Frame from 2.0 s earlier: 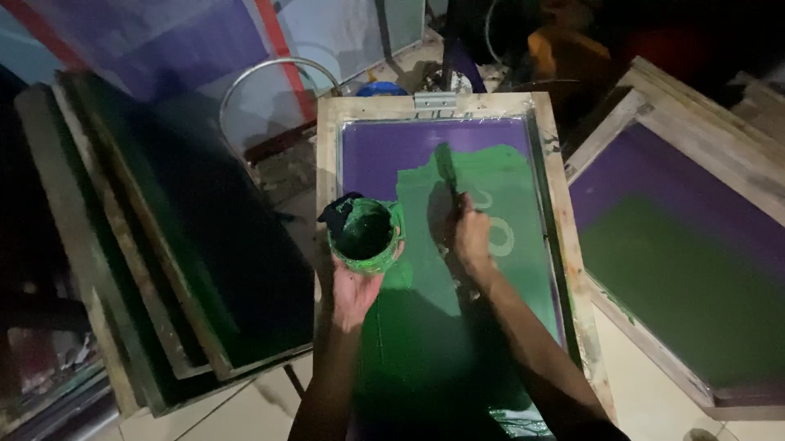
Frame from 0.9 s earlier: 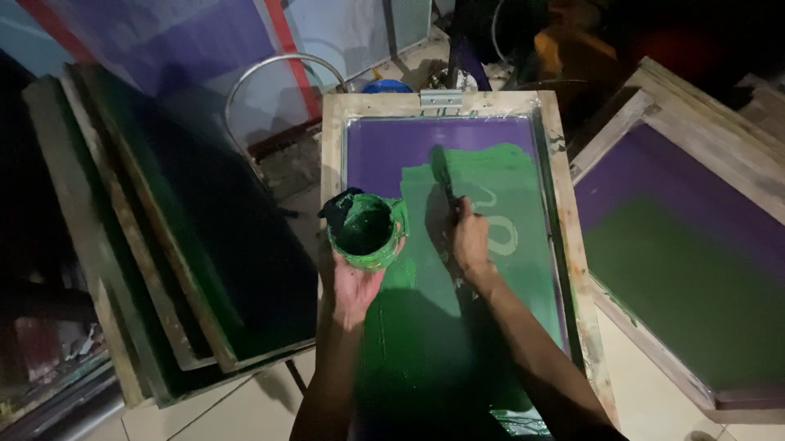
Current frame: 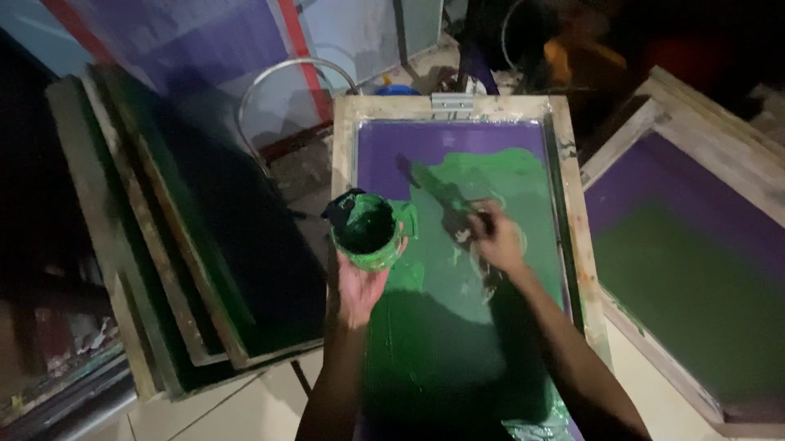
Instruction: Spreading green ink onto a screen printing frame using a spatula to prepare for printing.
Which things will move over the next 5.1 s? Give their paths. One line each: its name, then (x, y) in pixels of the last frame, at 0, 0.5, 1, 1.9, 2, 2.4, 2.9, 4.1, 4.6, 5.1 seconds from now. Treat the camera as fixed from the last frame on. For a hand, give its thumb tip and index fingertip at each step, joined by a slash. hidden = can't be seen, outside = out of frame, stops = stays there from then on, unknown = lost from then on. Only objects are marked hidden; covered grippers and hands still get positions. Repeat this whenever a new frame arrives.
green ink cup: (368, 230) (394, 228) (404, 236) (361, 226) (350, 229) (344, 238) (359, 254) (363, 341) (386, 342) (389, 338)
ink-covered spatula: (449, 198) (488, 224) (475, 264) (499, 287) (501, 314) (471, 359) (633, 429) (641, 426) (632, 417) (611, 414)
left hand: (336, 235)/(365, 216) (354, 233)/(387, 212) (371, 233)/(392, 215) (328, 237)/(360, 206) (314, 239)/(344, 207) (308, 255)/(335, 224) (348, 266)/(389, 242) (334, 362)/(389, 318) (355, 331)/(418, 327) (366, 343)/(425, 337)
right hand: (471, 220)/(475, 208) (518, 276)/(528, 231) (524, 289)/(518, 288) (541, 310)/(528, 304) (545, 335)/(532, 336) (532, 432)/(512, 388) outside outside/(668, 427) outside/(657, 418) (653, 435)/(641, 420)

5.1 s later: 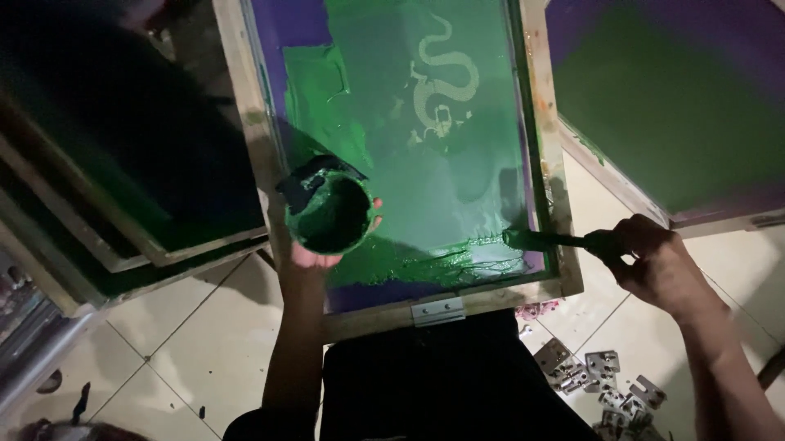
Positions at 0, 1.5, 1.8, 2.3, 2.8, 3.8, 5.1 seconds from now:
green ink cup: (329, 211) (329, 209) (335, 211) (333, 210) (333, 210) (379, 212) hidden
ink-covered spatula: (562, 240) (509, 250) (498, 255) (479, 262) (463, 266) (454, 236) (482, 225)
left hand: (303, 220)/(369, 203) (327, 249)/(376, 231) (327, 251)/(376, 230) (332, 249)/(380, 228) (332, 252)/(379, 229) (328, 225)/(382, 196) unknown
right hand: (598, 250)/(589, 240) (541, 270)/(525, 248) (536, 275)/(514, 257) (510, 280)/(521, 285) (510, 283)/(512, 275) (542, 268)/(521, 260) (546, 262)/(529, 233)

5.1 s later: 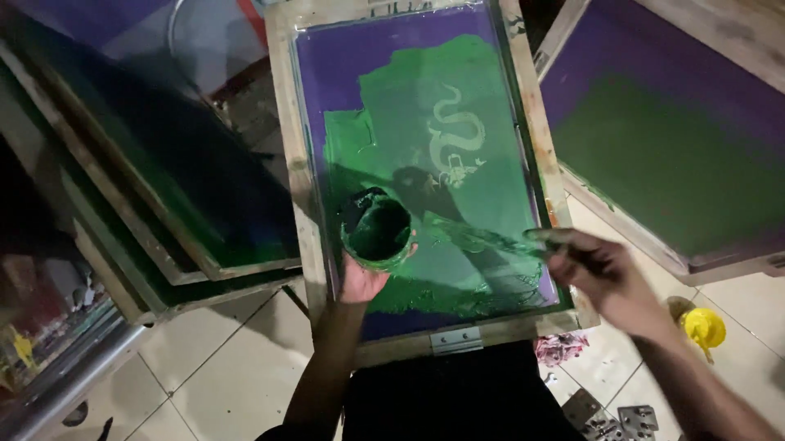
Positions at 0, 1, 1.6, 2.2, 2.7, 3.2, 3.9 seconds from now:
ink-covered spatula: (493, 239) (575, 294) (557, 301) (507, 303) (504, 291) (470, 240) (485, 259)
right hand: (553, 269)/(535, 245) (612, 302)/(607, 293) (593, 327)/(590, 305) (534, 324)/(537, 326) (536, 306)/(529, 289) (515, 268)/(519, 252) (551, 275)/(527, 272)

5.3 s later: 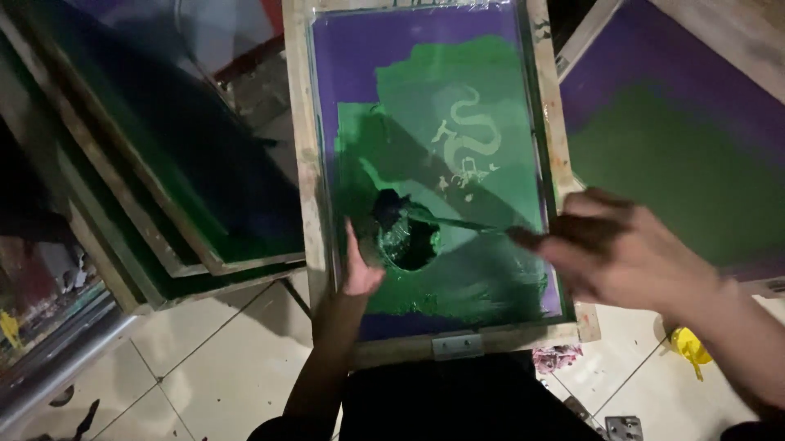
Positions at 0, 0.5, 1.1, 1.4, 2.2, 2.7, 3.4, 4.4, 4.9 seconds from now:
green ink cup: (400, 236) (415, 249) (398, 234) (393, 234) (395, 236) (390, 230) (323, 224) (345, 225) (351, 235)
ink-covered spatula: (466, 225) (456, 235) (463, 237) (454, 250) (529, 218) (469, 239) (533, 244) (496, 204) (473, 140)
left hand: (352, 239)/(356, 209) (364, 230)/(392, 216) (367, 214)/(395, 205) (366, 217)/(393, 207) (356, 222)/(384, 208) (352, 229)/(380, 213) (317, 220)/(354, 199) (312, 238)/(354, 194) (310, 236)/(343, 201)
right hand: (550, 240)/(518, 239) (506, 246)/(510, 267) (501, 257)/(507, 254) (503, 273)/(503, 282) (577, 231)/(577, 225) (503, 246)/(508, 248) (560, 273)/(566, 268) (511, 222)/(518, 217) (496, 160)/(501, 164)

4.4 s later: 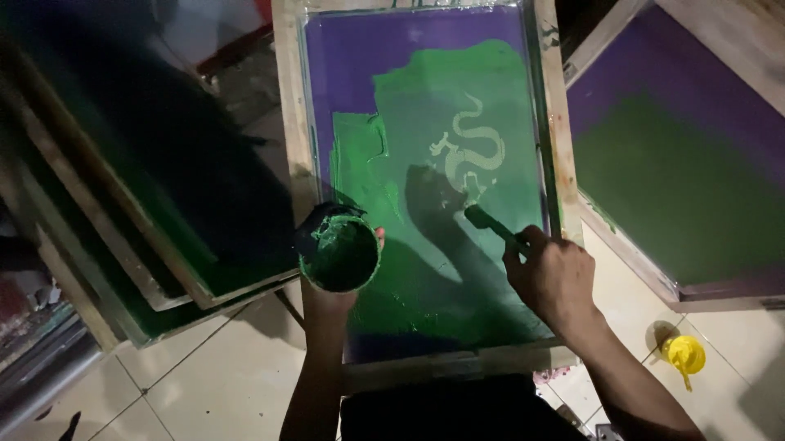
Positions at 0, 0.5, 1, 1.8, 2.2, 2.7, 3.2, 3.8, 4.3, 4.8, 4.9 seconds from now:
green ink cup: (339, 251) (344, 253) (345, 254) (350, 255) (353, 244) (362, 220) (345, 184) (347, 152) (315, 154) (299, 159) (303, 154)
ink-covered spatula: (498, 229) (475, 160) (485, 125) (480, 129) (486, 67) (516, 166) (475, 193) (420, 188) (467, 142) (421, 99) (421, 101)
left hand: (304, 266)/(349, 217) (301, 255)/(336, 217) (293, 256)/(329, 218) (294, 250)/(328, 215) (317, 222)/(354, 187) (321, 227)/(355, 190) (307, 199)/(333, 169) (307, 156)/(328, 130) (275, 176)/(312, 135) (264, 171)/(294, 141) (269, 166)/(301, 137)
right hand: (514, 249)/(521, 243) (499, 182)/(504, 185) (510, 143)/(517, 135) (487, 148)/(505, 147) (497, 87)/(516, 86) (557, 207)/(569, 193) (512, 228)/(518, 208) (473, 247)/(481, 221) (512, 167)/(500, 146) (453, 111)/(455, 121) (442, 122)/(455, 112)

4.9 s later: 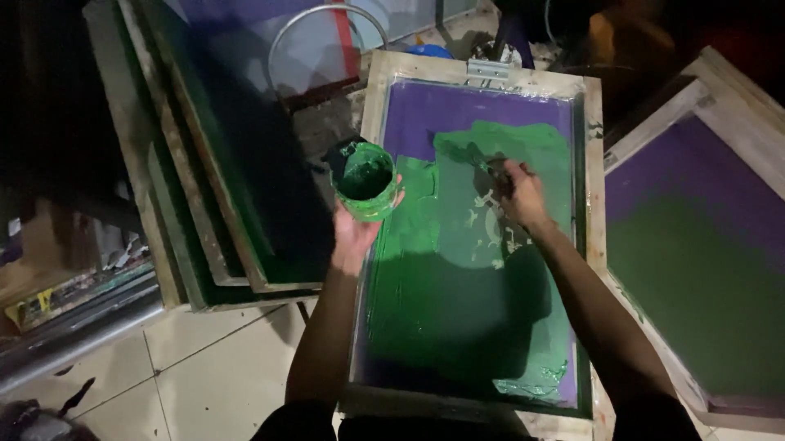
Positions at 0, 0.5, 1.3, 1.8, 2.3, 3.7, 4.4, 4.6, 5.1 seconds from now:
green ink cup: (364, 180) (360, 186) (365, 184) (364, 184) (367, 180) (404, 192) (403, 190) stops
ink-covered spatula: (473, 157) (466, 159) (451, 181) (450, 205) (482, 206) (486, 208) (450, 215) (467, 225) (493, 215)
left hand: (335, 184)/(366, 166) (337, 196)/(357, 170) (350, 194)/(362, 169) (343, 191)/(360, 170) (336, 187)/(364, 167) (368, 197)/(396, 175) (379, 196)/(406, 177) (377, 197)/(403, 178) (374, 195)/(397, 178)
right hand: (488, 177)/(501, 172) (500, 199)/(498, 174) (488, 209)/(490, 201) (488, 233)/(491, 229) (515, 211)/(507, 210) (541, 217)/(542, 235) (488, 246)/(489, 229) (502, 249)/(500, 246) (535, 252)/(521, 262)

